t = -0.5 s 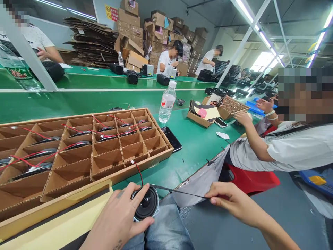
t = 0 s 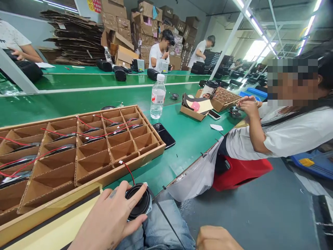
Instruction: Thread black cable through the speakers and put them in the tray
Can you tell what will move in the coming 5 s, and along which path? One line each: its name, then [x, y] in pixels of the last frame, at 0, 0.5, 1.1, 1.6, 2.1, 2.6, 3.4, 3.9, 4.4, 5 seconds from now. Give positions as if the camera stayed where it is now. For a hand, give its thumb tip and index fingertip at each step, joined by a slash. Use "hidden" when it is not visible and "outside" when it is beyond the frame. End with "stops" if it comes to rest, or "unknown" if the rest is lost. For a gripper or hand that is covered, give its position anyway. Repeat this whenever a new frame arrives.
round black speaker with red wire: [138, 201] [139, 199] [140, 197] [140, 198] [141, 196] [142, 188] [140, 193] stops
thin black strip: [168, 219] [174, 190] [168, 175] [174, 195] [161, 215] [159, 181] [154, 166] [159, 174] [163, 186] [158, 186]
right hand: outside [206, 194]/[200, 193] [193, 168]/[194, 172] [195, 210]/[201, 212] unknown

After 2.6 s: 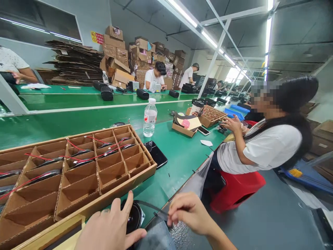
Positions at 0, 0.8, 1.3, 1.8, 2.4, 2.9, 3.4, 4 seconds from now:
round black speaker with red wire: [132, 217] [130, 223] [131, 224] [132, 223] [130, 223] [129, 222] [127, 228] [128, 230]
thin black strip: [151, 206] [146, 189] [151, 198] [155, 213] [150, 213] [145, 198] [141, 204] [141, 209]
left hand: [132, 222]/[131, 193] [118, 247]/[128, 206] [121, 249]/[130, 206] [119, 249]/[137, 203] [128, 235]/[141, 198] [117, 245]/[132, 204] [117, 248]/[129, 209] [121, 246]/[131, 210]
right hand: [169, 219]/[167, 221] [161, 175]/[161, 176] [170, 194]/[170, 194] [172, 224]/[171, 226] [159, 221]/[157, 226] [154, 196]/[154, 196] [152, 205]/[152, 205] [149, 212]/[150, 213]

